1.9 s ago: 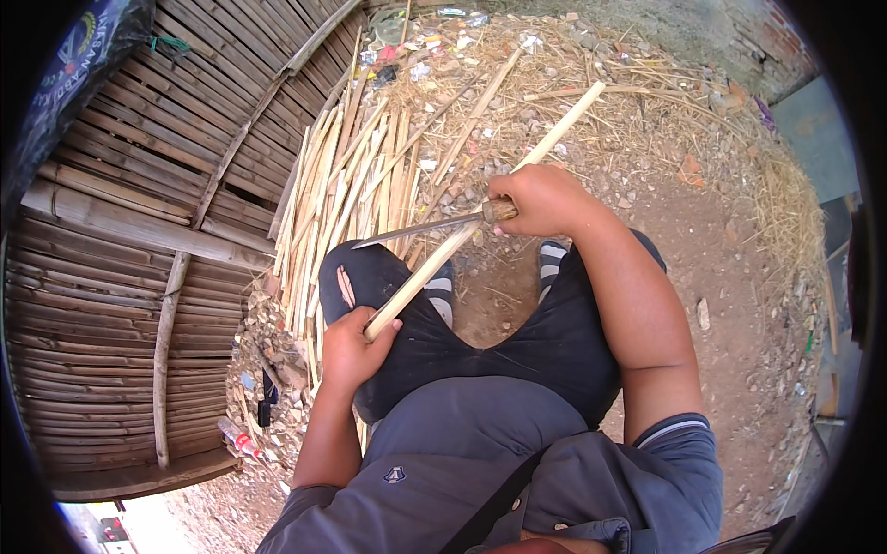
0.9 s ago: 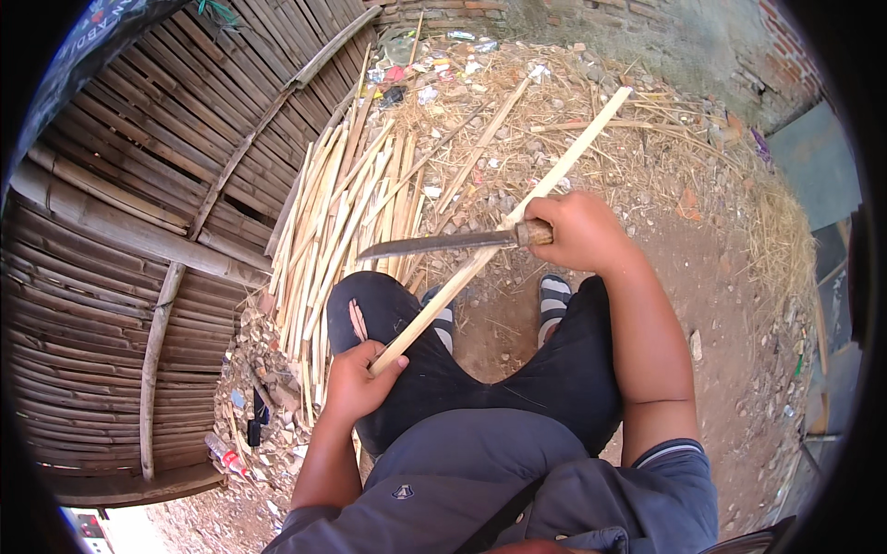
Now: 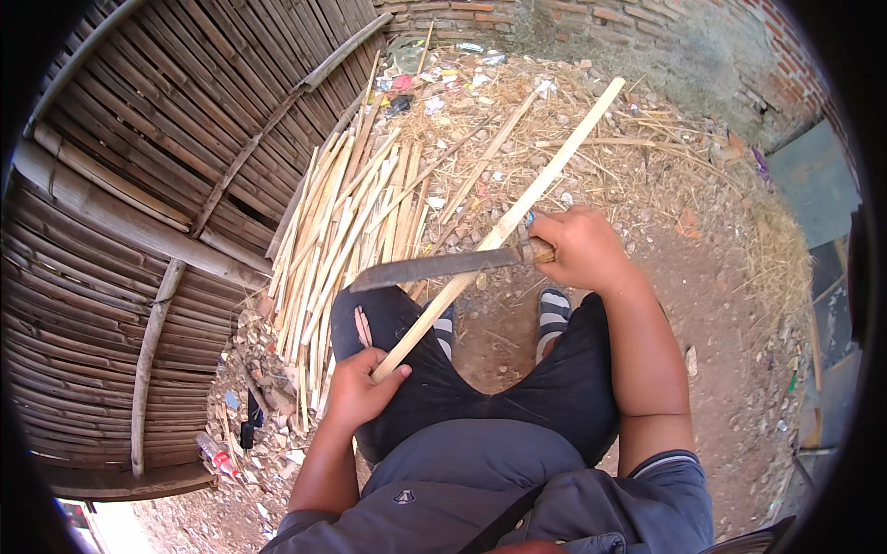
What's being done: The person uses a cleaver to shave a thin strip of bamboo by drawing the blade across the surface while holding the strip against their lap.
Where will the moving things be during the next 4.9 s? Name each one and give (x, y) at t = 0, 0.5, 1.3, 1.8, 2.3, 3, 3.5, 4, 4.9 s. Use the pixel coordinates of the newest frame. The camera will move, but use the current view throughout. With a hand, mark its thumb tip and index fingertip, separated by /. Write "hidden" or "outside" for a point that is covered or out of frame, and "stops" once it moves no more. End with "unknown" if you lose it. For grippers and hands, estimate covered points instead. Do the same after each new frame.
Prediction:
long pale bamboo strip: (502, 230) (490, 218) (494, 189) (478, 182) (467, 188) (463, 185) (460, 182) (460, 189) (464, 191)
steel cleaver with wooden handle: (452, 263) (445, 275) (469, 207) (478, 200) (464, 213) (489, 174) (480, 194) (460, 232) (458, 240)
left hand: (404, 369)/(389, 370) (400, 366)/(386, 373) (403, 359)/(388, 361) (399, 355)/(387, 357) stops
right hand: (540, 259)/(541, 238) (538, 262)/(538, 245) (553, 236)/(559, 220) (553, 233)/(556, 214) (547, 235)/(552, 221) (561, 222)/(568, 207) (555, 230)/(560, 214) (547, 240)/(550, 223) (547, 243)/(550, 230)

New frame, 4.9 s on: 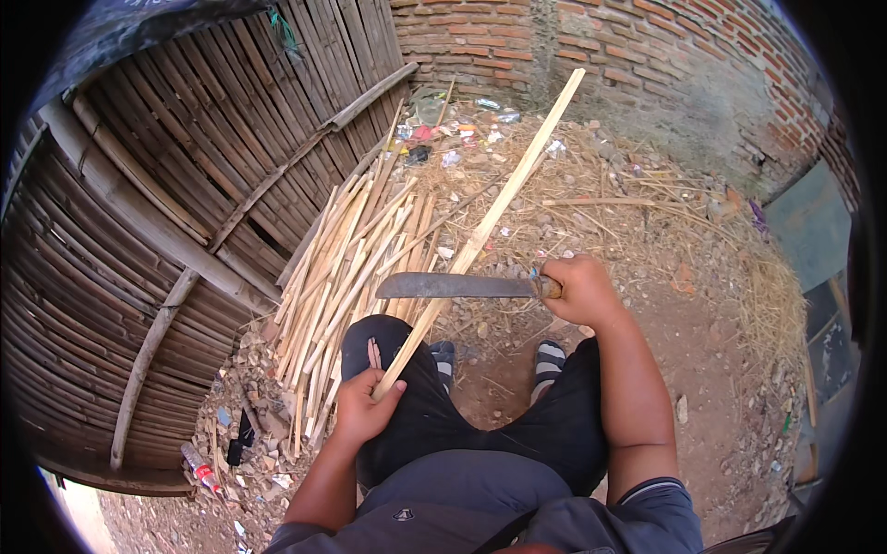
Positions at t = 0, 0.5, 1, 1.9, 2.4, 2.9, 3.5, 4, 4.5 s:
steel cleaver with wooden handle: (468, 285) (469, 285) (465, 286) (460, 295) (455, 306) (455, 311) stops
right hand: (548, 293)/(552, 280) (545, 295)/(549, 284) (543, 297)/(545, 285) (538, 305)/(536, 288) (535, 311)/(532, 295) (534, 314)/(530, 299) stops

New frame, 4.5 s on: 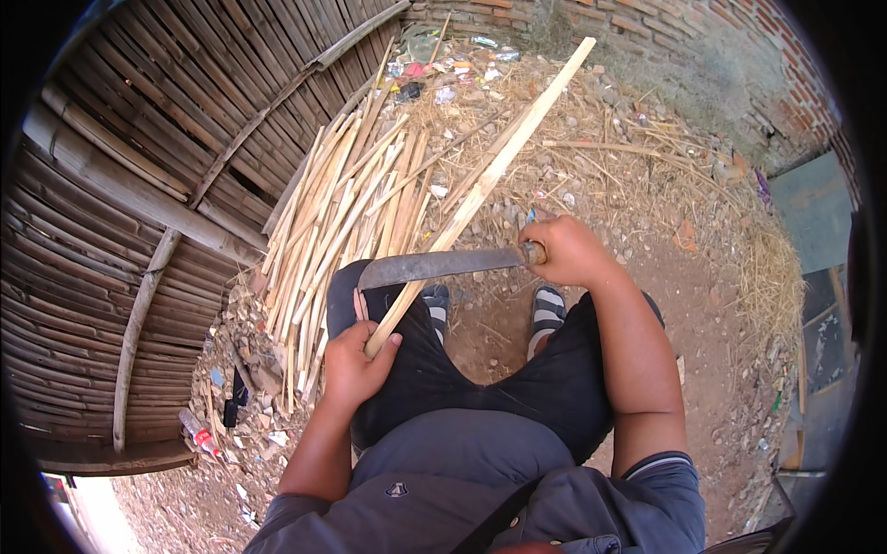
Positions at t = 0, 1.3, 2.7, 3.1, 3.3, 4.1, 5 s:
steel cleaver with wooden handle: (452, 262) (458, 235) (450, 262) (454, 257) stops
right hand: (535, 265)/(527, 248) (546, 246)/(546, 234) (539, 258)/(535, 243) (543, 256)/(541, 241) (543, 256)/(540, 242) (538, 261)/(530, 242) (532, 270)/(530, 244)

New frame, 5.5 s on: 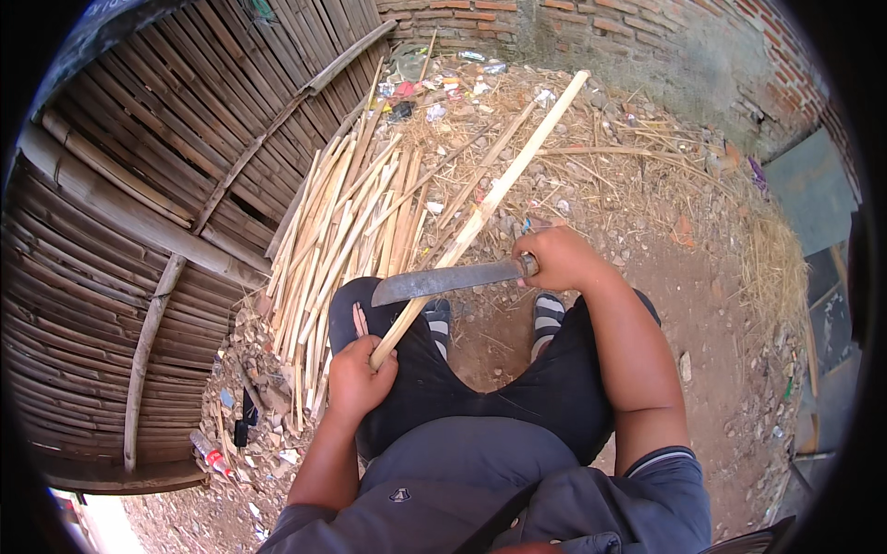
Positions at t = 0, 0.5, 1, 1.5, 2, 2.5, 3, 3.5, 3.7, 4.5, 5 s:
steel cleaver with wooden handle: (455, 278) (454, 279) (455, 278) (455, 279) (455, 279) (458, 282) (459, 284) (458, 284) (449, 279) (465, 222) (466, 221)
right hand: (523, 286)/(520, 262) (521, 288)/(521, 264) (523, 289)/(520, 264) (523, 289)/(521, 263) (524, 288)/(520, 261) (525, 291)/(521, 265) (527, 293)/(523, 265) (525, 292)/(522, 264) (518, 285)/(520, 261) (543, 246)/(545, 231) (538, 248)/(541, 229)

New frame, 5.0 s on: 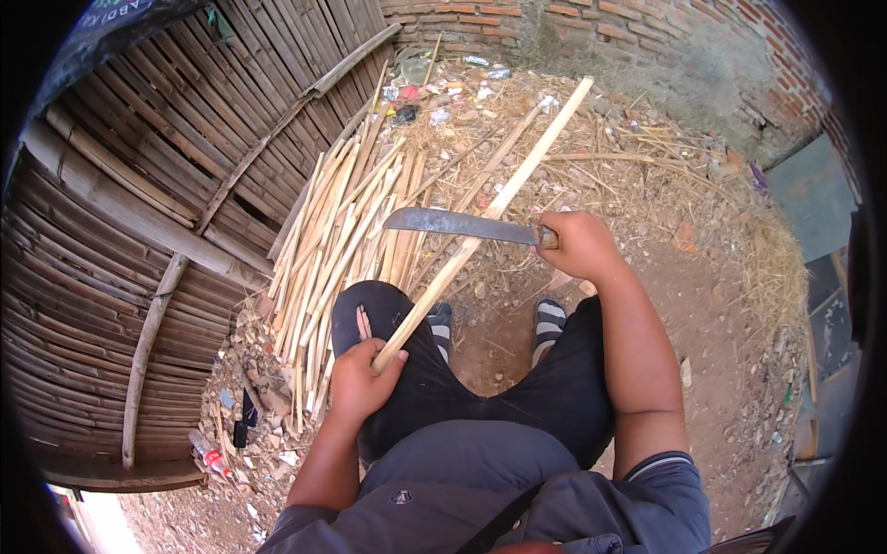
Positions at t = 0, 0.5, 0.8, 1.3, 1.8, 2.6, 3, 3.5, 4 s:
long pale bamboo strip: (485, 223) (489, 227) (494, 235) (494, 232) (491, 240) (491, 252) (496, 234) (495, 218) (488, 211)
steel cleaver with wooden handle: (471, 226) (468, 232) (462, 259) (462, 256) (464, 258) (470, 266) (464, 256) (469, 230) (468, 230)
right hand: (541, 254)/(545, 235) (538, 254)/(543, 237) (532, 267)/(540, 251) (534, 266)/(538, 251) (529, 275)/(535, 255) (532, 286)/(529, 258) (540, 265)/(539, 245) (537, 249)/(546, 236) (539, 249)/(544, 233)

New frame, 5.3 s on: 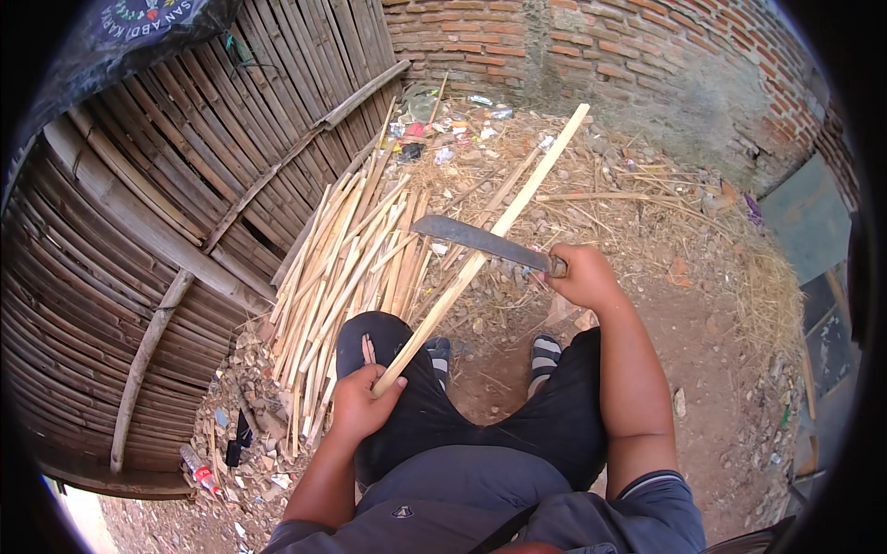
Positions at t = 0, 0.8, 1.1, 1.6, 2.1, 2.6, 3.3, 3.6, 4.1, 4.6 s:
long pale bamboo strip: (488, 245) (486, 246) (487, 247) (488, 249) (484, 250) (483, 251) (480, 253) (490, 272) (491, 296) (496, 301)
steel cleaver with wooden handle: (489, 244) (476, 260) (477, 261) (476, 262) (473, 262) (474, 261) (474, 263) (467, 286) (467, 307) (471, 312)
right hand: (542, 280)/(554, 266) (531, 290)/(540, 272) (533, 290)/(541, 272) (531, 294)/(540, 275) (529, 296)/(537, 277) (529, 296)/(537, 276) (529, 297)/(534, 277) (526, 312)/(525, 289) (523, 332)/(519, 302) (524, 331)/(518, 302)

